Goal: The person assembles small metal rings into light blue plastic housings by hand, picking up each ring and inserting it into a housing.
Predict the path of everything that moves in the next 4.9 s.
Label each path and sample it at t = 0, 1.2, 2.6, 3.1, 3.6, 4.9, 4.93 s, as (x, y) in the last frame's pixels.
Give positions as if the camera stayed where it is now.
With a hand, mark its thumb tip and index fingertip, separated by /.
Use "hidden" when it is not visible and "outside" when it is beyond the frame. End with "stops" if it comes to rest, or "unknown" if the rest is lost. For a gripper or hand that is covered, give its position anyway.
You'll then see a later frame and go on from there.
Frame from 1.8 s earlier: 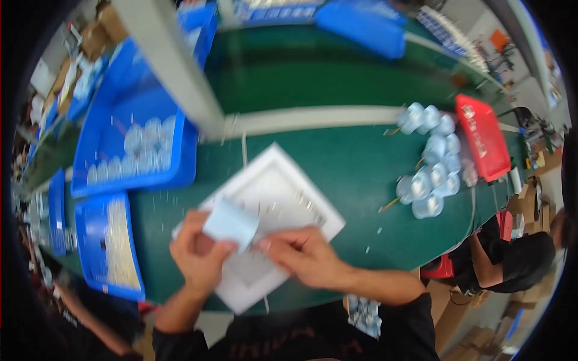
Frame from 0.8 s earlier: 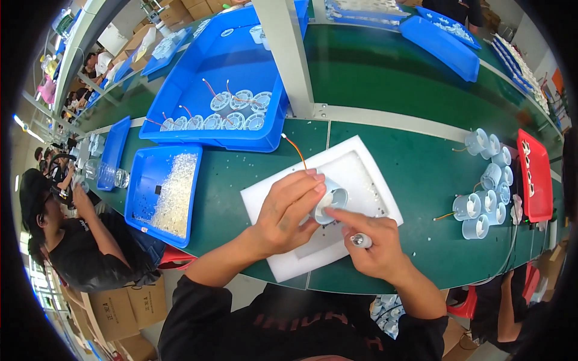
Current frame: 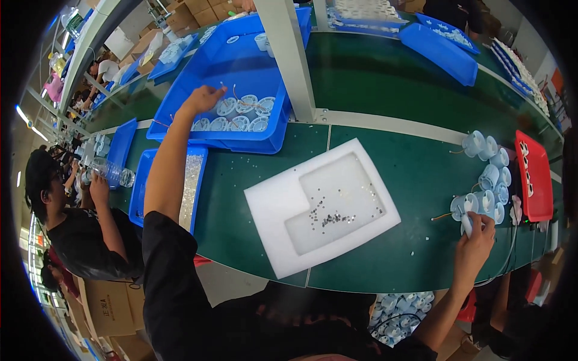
white pen-shaped insertion tool: (467, 225) (397, 180) (386, 206) (360, 210) (350, 215) (338, 202) (334, 199)
light blue plastic housing: (473, 227) (284, 164) (283, 169) (278, 173) (286, 162) (329, 169) (325, 169)
left hand: (226, 87)/(213, 96) (261, 149)/(290, 141) (266, 160)/(297, 147) (257, 161)/(294, 148) (253, 148)/(290, 139) (310, 204)/(303, 169) (306, 199)/(292, 158)
right hand: (470, 234)/(474, 213) (377, 201)/(377, 189) (361, 211)/(372, 198) (341, 215)/(351, 200) (357, 226)/(354, 207) (341, 210)/(343, 195) (344, 207)/(344, 192)

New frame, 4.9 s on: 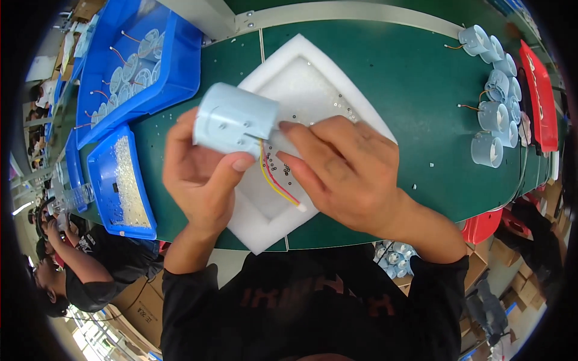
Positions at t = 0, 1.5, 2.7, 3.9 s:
white pen-shaped insertion tool: (285, 144) (488, 167) (389, 118) (389, 133)
light blue plastic housing: (236, 121) (115, 89) hidden hidden
light blue plastic housing: (487, 150) (481, 153) (202, 123) (211, 127)
left hand: (241, 160)/(203, 106) (120, 67)/(110, 80) (180, 150)/(198, 81) (193, 154)/(212, 86)
right hand: (306, 151)/(299, 130) (486, 166)/(490, 158) (355, 129)/(355, 107) (362, 141)/(360, 134)

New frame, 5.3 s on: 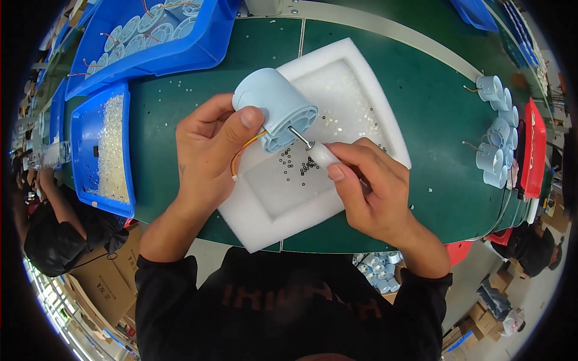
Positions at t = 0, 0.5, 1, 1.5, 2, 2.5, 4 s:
white pen-shaped insertion tool: (325, 158) (323, 150) (313, 158) (307, 206) (333, 202) (495, 165) (453, 152)
light blue plastic housing: (275, 106) (287, 113) (277, 127) (286, 135) (292, 137) (98, 18) hidden
light blue plastic housing: (496, 177) (496, 177) (496, 177) (496, 177) (496, 177) (500, 174) (354, 192)
left hand: (250, 111)/(258, 98) (279, 140)/(267, 106) (269, 160)/(257, 120) (286, 150)/(289, 109) (285, 141)/(297, 106) (101, 11)/(83, 20) (333, 223)/(393, 125)
right hand: (330, 171)/(331, 151) (327, 162)/(335, 142) (315, 171)/(326, 153) (329, 188)/(296, 150) (329, 203)/(308, 153) (490, 172)/(503, 154) (418, 173)/(414, 132)

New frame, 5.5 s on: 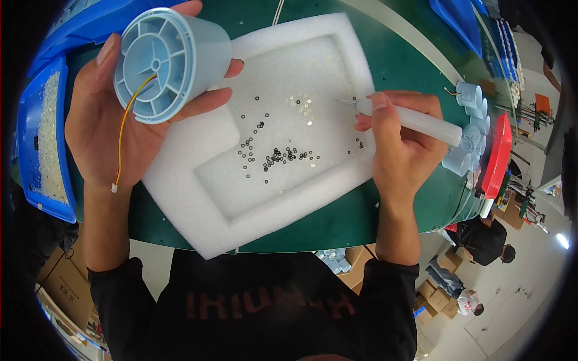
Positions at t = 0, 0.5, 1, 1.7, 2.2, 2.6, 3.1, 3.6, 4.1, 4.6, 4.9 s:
white pen-shaped insertion tool: (408, 120) (404, 119) (397, 123) (351, 117) (324, 130) (306, 139) (301, 137) (275, 129) (327, 150) (311, 185) (431, 211)
light blue plastic housing: (172, 65) (170, 67) (167, 68) (138, 93) (127, 109) (123, 94) (190, 92) (244, 87) (199, 78) (305, 150) hidden
right hand: (368, 102)/(384, 103) (365, 100)/(379, 103) (357, 108)/(375, 104) (311, 126)/(376, 95) (287, 137)/(345, 105) (307, 145)/(328, 135) (295, 146)/(306, 119) (276, 150)/(291, 122) (323, 138)/(338, 104) (287, 185)/(259, 141) (397, 194)/(397, 173)

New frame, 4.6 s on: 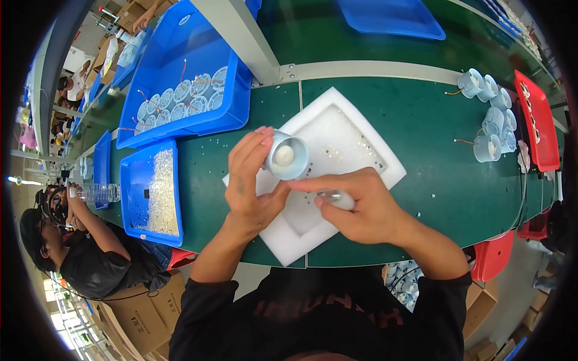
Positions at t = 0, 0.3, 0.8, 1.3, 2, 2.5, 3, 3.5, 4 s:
white pen-shaped insertion tool: (338, 199) (422, 188) (493, 159) (398, 153) (380, 178) (401, 189) (397, 189) (397, 186) (390, 178)
light blue plastic housing: (285, 156) (222, 109) (223, 63) hidden hidden hidden hidden hidden hidden
light blue plastic housing: (487, 148) (487, 148) (489, 154) (331, 198) (261, 161) (256, 162) (258, 165) (259, 166) (255, 147)
left hand: (286, 172)/(275, 141) (237, 120)/(206, 77) (233, 48)/(233, 52) (314, 217)/(346, 152) (230, 147)/(261, 122) (226, 160)/(263, 129) (234, 153)/(269, 123) (233, 152)/(265, 125) (213, 140)/(257, 116)
right hand: (326, 204)/(296, 174) (390, 185)/(366, 166) (493, 165)/(500, 148) (364, 182)/(359, 164) (372, 204)/(360, 158) (371, 187)/(382, 183) (367, 188)/(378, 183) (367, 185)/(378, 180) (376, 185)/(392, 162)

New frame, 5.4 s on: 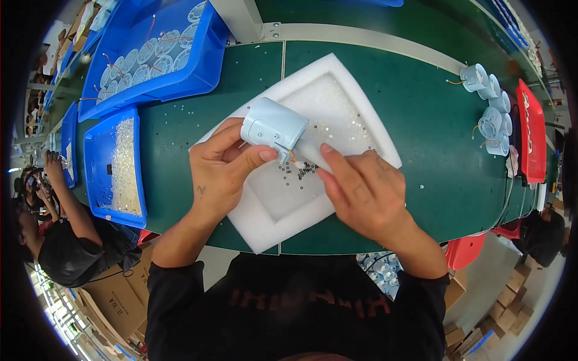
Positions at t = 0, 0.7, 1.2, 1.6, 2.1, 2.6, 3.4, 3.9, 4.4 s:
white pen-shaped insertion tool: (313, 152) (345, 217) (323, 200) (355, 93) outside (490, 45) (488, 81) (480, 123) (372, 127)
light blue plastic housing: (275, 129) (257, 130) (291, 136) (169, 76) (164, 14) (189, 14) hidden hidden hidden
light blue plastic housing: (498, 143) (498, 143) (498, 143) (498, 143) (498, 143) (494, 132) (487, 116) (437, 121) (253, 128)
empty shallow blue tray: hidden outside outside outside outside outside (468, 4) stops
left hand: (269, 155)/(267, 126) (264, 151)/(195, 82) (283, 142)/(279, 124) (189, 94)/(124, 67) (169, 6)/(157, 5) (202, 8)/(191, 2) (122, 13)/outside (278, 198)/(295, 162) (279, 165)/(235, 80)
right hand: (332, 167)/(332, 142) (339, 178)/(327, 145) (322, 201)/(299, 143) (335, 99)/(324, 77) outside (480, 41)/(475, 37) (485, 120)/(494, 109) (461, 121)/(459, 114) (372, 139)/(365, 108)

